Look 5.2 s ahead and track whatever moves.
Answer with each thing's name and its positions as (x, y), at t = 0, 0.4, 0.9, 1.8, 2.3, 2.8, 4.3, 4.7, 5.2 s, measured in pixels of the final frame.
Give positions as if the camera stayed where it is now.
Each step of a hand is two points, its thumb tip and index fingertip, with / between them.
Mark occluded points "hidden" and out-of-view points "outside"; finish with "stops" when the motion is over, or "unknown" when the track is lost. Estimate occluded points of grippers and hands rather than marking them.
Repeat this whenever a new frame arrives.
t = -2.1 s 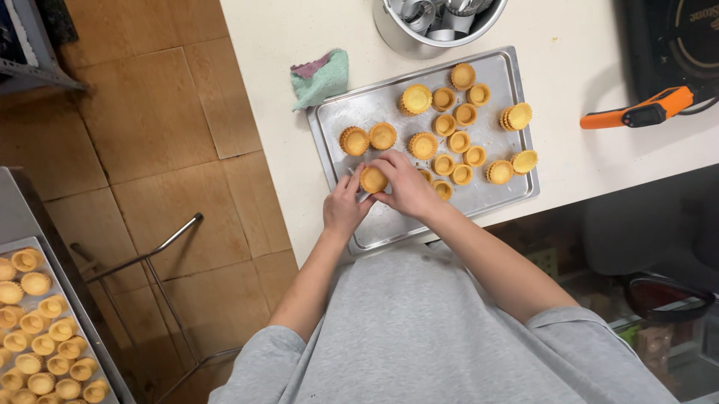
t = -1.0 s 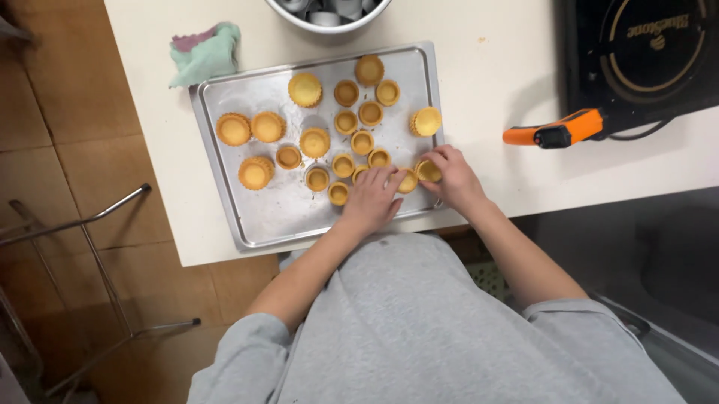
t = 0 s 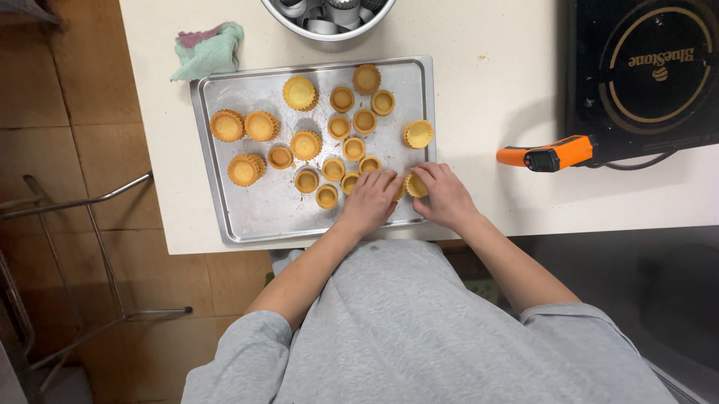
pale fluted tart shell: (417, 184) (423, 184) (423, 184) (423, 184) (423, 184) (423, 184) (423, 184) (423, 184) (426, 156)
short stack of fluted tart shells: (398, 190) (400, 188) (396, 190) (396, 190) (395, 186) (420, 188) (419, 143) (421, 143) (409, 144)
pale fluted tart shell: (420, 134) (420, 134) (427, 134) (421, 108) (406, 103) stops
left hand: (393, 204)/(401, 176) (395, 206)/(401, 173) (394, 201)/(393, 173) (401, 203)/(396, 166) (397, 200)/(394, 168) (415, 202)/(424, 172) (416, 161)/(427, 123) (411, 160)/(429, 121) (387, 172)/(382, 135)
right hand: (417, 200)/(412, 169) (423, 200)/(426, 159) (420, 151)/(430, 120) (411, 123)/(423, 93) (411, 157)/(424, 124) (409, 151)/(417, 122) (423, 165)/(432, 133) (417, 203)/(429, 168) (418, 172)/(431, 143)

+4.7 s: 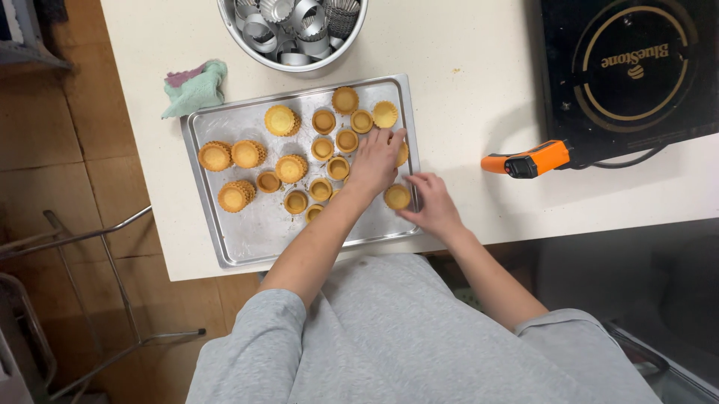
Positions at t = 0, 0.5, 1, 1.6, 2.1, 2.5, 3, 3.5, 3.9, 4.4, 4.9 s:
pale fluted tart shell: (397, 196) (399, 167) (391, 153) (387, 155) (381, 162) stops
short stack of fluted tart shells: (399, 153) (385, 158) stops
small round tart shell: (295, 202) (295, 202) (295, 202) (295, 202) (295, 202) (290, 200) (313, 218) (309, 218) (298, 206) (309, 202) (310, 203)
small round tart shell: (334, 203) (334, 203) (334, 203) (334, 203) (334, 203) (334, 203) (334, 203) (334, 203) (334, 203) (334, 203) (335, 218)
small round tart shell: (347, 182) (347, 182) (347, 182) (347, 182) (347, 182) (341, 178) (330, 169) (332, 172) (321, 176) (336, 217) (332, 222)
left hand: (390, 170)/(403, 131) (363, 186)/(354, 150) (373, 173)/(370, 149) (362, 185)/(361, 159) (281, 227)/(270, 204) (291, 219)/(280, 189) (313, 233)/(304, 208) (309, 233)/(302, 205) (306, 218)/(287, 191) (316, 215)/(299, 189) (320, 213)/(301, 188)
right hand: (399, 213)/(407, 177) (395, 183)/(405, 153) (389, 171)/(393, 135) (383, 172)/(387, 137) (360, 215)/(356, 187) (337, 194)/(337, 166) (322, 183)/(327, 156) (330, 188)/(327, 159) (322, 192)/(312, 166) (335, 234)/(324, 207) (333, 234)/(323, 208)

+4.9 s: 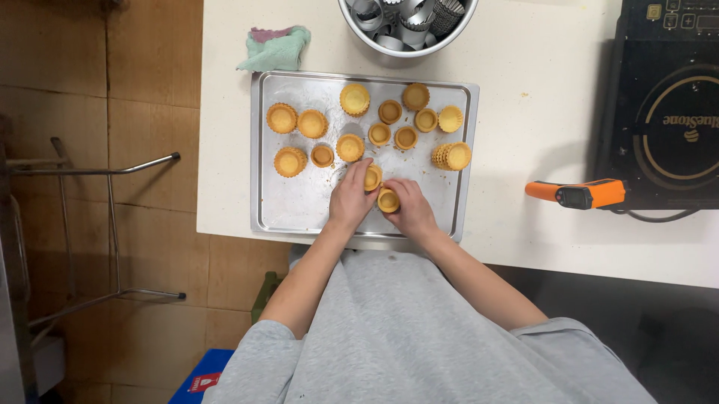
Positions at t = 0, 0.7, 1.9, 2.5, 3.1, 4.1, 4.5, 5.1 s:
small round tart shell: (371, 177) (352, 192) (342, 191) stops
small round tart shell: (406, 138) (406, 138) (411, 139) (388, 135) (401, 193) (409, 166) (410, 173) (418, 177)
small round tart shell: (380, 134) (380, 134) (380, 134) (388, 134) (398, 194) hidden hidden hidden
left hand: (379, 188)/(369, 159) (358, 199)/(351, 171) (313, 192)/(306, 177) (339, 163)/(343, 147) (342, 150)/(344, 139) (381, 160)/(390, 151) (391, 157)/(396, 150) (391, 117)/(391, 113)
right hand: (385, 213)/(386, 184) (381, 211)/(385, 184) (402, 149)/(416, 122) (385, 150)/(381, 123) (390, 208)/(393, 180) (401, 180)/(407, 152) (401, 185)/(413, 158) (428, 132)/(445, 109)

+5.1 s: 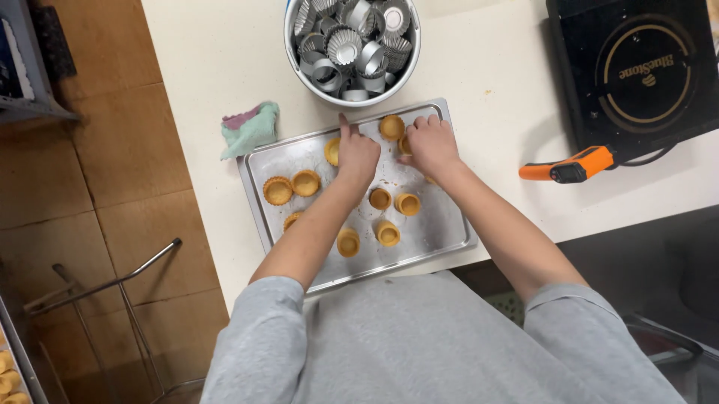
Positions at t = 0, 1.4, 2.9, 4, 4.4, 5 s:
metal baking tray with stacked tart shells: (357, 196) (357, 196) (357, 196) (357, 196) (357, 196) (318, 190)
pale fluted tart shell: (424, 138) (424, 138) (383, 138) (327, 195) (333, 199) (317, 189)
browned fluted tart shell stack: (391, 128) (391, 128) (383, 140) (332, 194) (336, 197) hidden
small round tart shell: (406, 145) (396, 199) (356, 197) stops
left hand: (364, 157)/(363, 152) (361, 193)/(376, 165) (279, 213)/(271, 198) (266, 242)/(255, 229) (287, 243)/(278, 228) (283, 256)/(287, 251)
right hand: (402, 160)/(411, 135) (394, 210)/(395, 186) (389, 153)/(381, 124) (336, 200)/(324, 169) (350, 208)/(331, 180) (410, 183)/(407, 195)

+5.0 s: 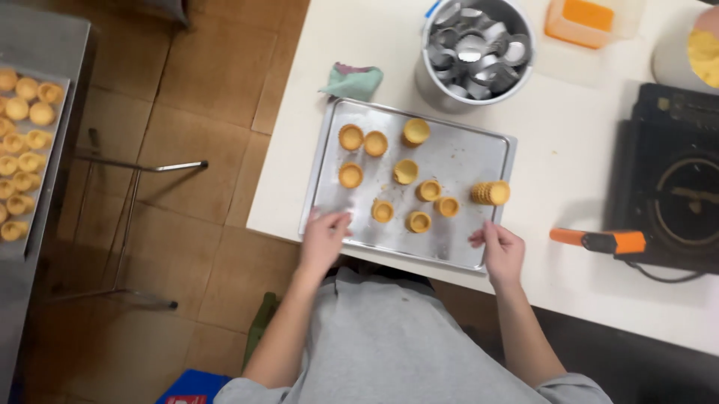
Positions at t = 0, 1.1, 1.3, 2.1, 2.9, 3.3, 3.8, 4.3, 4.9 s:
metal baking tray with stacked tart shells: (407, 185) (442, 204) (442, 204) (403, 224) (417, 156) (431, 93) (438, 71) (429, 85) (429, 85)
green and purple cloth: (353, 82) (400, 104) (410, 85) outside outside outside outside outside hidden
round metal pot of tart molds: (477, 49) (569, 89) (620, 122) (611, 124) stops
left hand: (347, 220)/(349, 219) (381, 123)/(387, 111) (388, 99)/(396, 89) (295, 220)/(292, 215) (311, 159)/(306, 153) (326, 109)/(320, 104) (335, 88)/(329, 85) (381, 199)/(386, 195) (270, 257)/(267, 251)
right hand: (486, 224)/(475, 234) (575, 152)/(566, 154) (612, 196)/(603, 198) (453, 308)/(450, 303) (477, 249)/(489, 234) (491, 198)/(502, 185) (497, 185)/(509, 174) (435, 198)/(433, 199) (347, 220)/(344, 212)

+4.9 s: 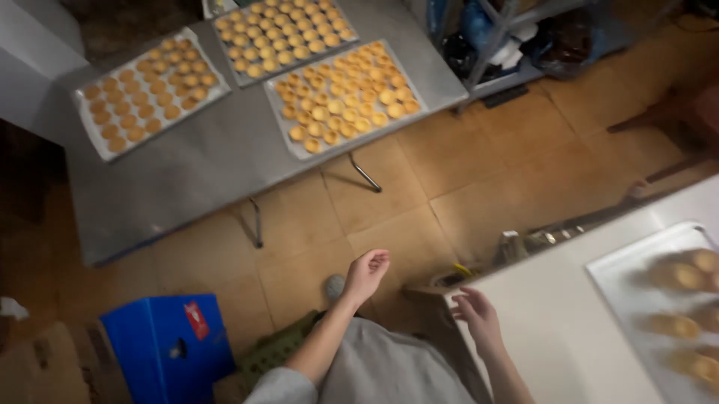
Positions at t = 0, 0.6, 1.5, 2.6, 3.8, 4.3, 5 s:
baking tray full of tart shells in molds: (285, 34) (285, 34) (299, 83) (414, 197) (591, 309) stops
tart shell in fluted metal mold: hidden outside outside outside outside (559, 341) (562, 346)
left hand: (386, 263)/(386, 255) (266, 167)/(273, 172) (221, 119)/(246, 132) (354, 135)/(362, 159) (476, 245)/(477, 227) (504, 267)/(508, 253) (518, 301)/(525, 292)
right hand: (461, 298)/(460, 288) (369, 159)/(369, 157) (395, 105)/(391, 120) (474, 314)/(456, 302) (534, 366)/(560, 378) (549, 339)/(570, 345) (543, 349)/(565, 340)

